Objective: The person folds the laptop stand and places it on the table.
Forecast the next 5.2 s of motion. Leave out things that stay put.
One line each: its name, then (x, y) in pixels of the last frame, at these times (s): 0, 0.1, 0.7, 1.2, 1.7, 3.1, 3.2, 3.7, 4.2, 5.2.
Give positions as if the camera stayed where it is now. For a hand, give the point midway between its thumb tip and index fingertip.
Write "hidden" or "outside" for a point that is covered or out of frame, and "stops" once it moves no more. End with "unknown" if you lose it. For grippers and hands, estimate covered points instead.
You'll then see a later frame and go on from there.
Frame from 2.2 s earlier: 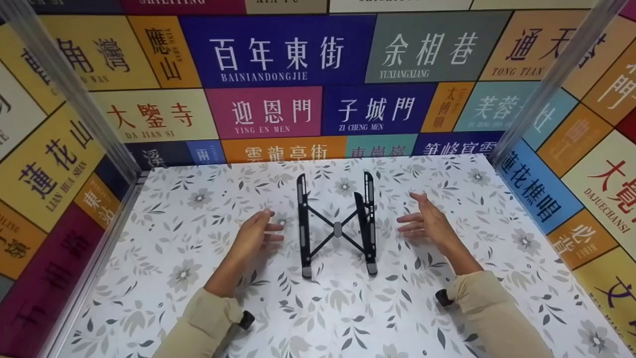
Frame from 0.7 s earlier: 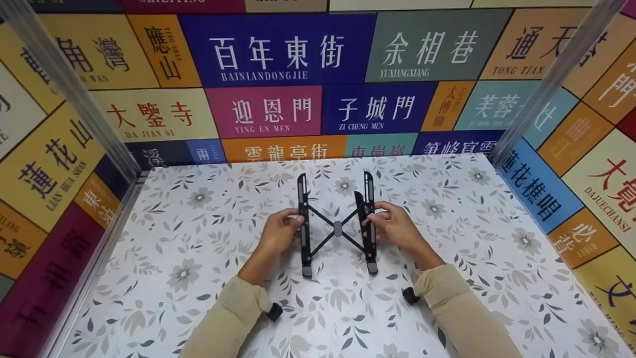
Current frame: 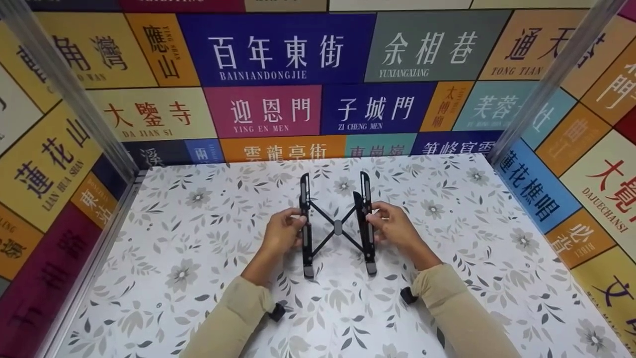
left hand: (313, 211) (313, 211) (327, 211) (338, 211) (339, 210) (335, 214) (336, 222) (346, 234) (346, 234) (336, 240)
right hand: (372, 210) (371, 210) (368, 210) (363, 209) (356, 211) (344, 211) (345, 209) (334, 169) (331, 173) (358, 178)

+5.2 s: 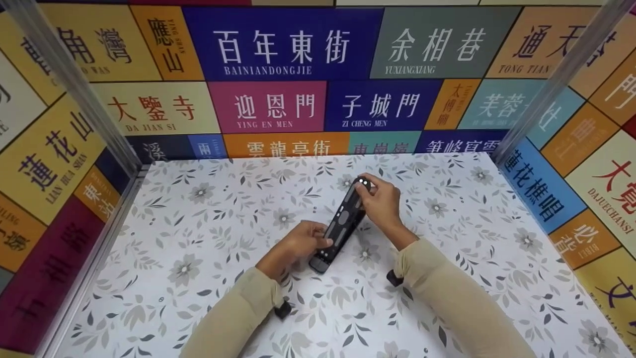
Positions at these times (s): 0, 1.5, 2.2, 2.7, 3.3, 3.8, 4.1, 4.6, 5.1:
left hand: (339, 237) (321, 257) (316, 255) (316, 254) (307, 250) (301, 213) (301, 212) (304, 210) (329, 208)
right hand: (362, 175) (369, 201) (371, 211) (370, 212) (376, 217) (380, 231) (379, 237) (379, 240) (378, 228)

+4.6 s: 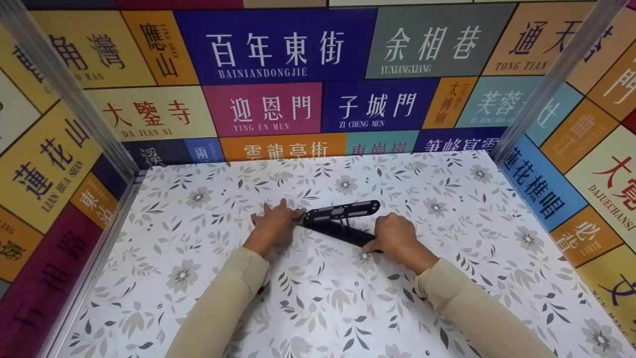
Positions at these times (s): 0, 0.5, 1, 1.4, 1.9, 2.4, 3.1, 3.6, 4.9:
left hand: (302, 212) (327, 210) (334, 214) (334, 213) (338, 208) (340, 210) (338, 211) (325, 207) (333, 207)
right hand: (378, 241) (377, 230) (378, 233) (377, 238) (369, 254) (359, 261) (352, 262) (370, 217) (362, 203)

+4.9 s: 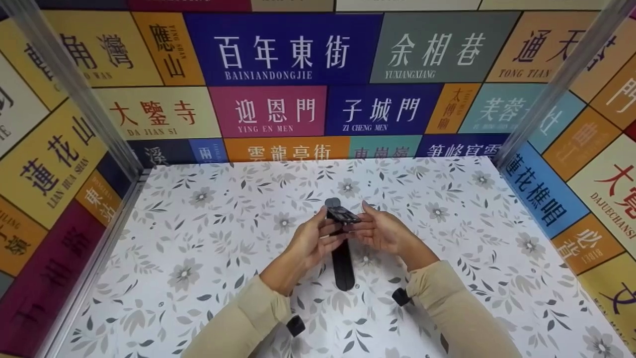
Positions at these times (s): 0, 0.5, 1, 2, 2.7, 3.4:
black folding laptop stand: (341, 219) (342, 223) (341, 238) (339, 243) (341, 236) (344, 237)
left hand: (336, 210) (346, 214) (341, 234) (350, 268) (352, 266) (357, 268)
right hand: (364, 206) (353, 211) (352, 229) (351, 271) stops

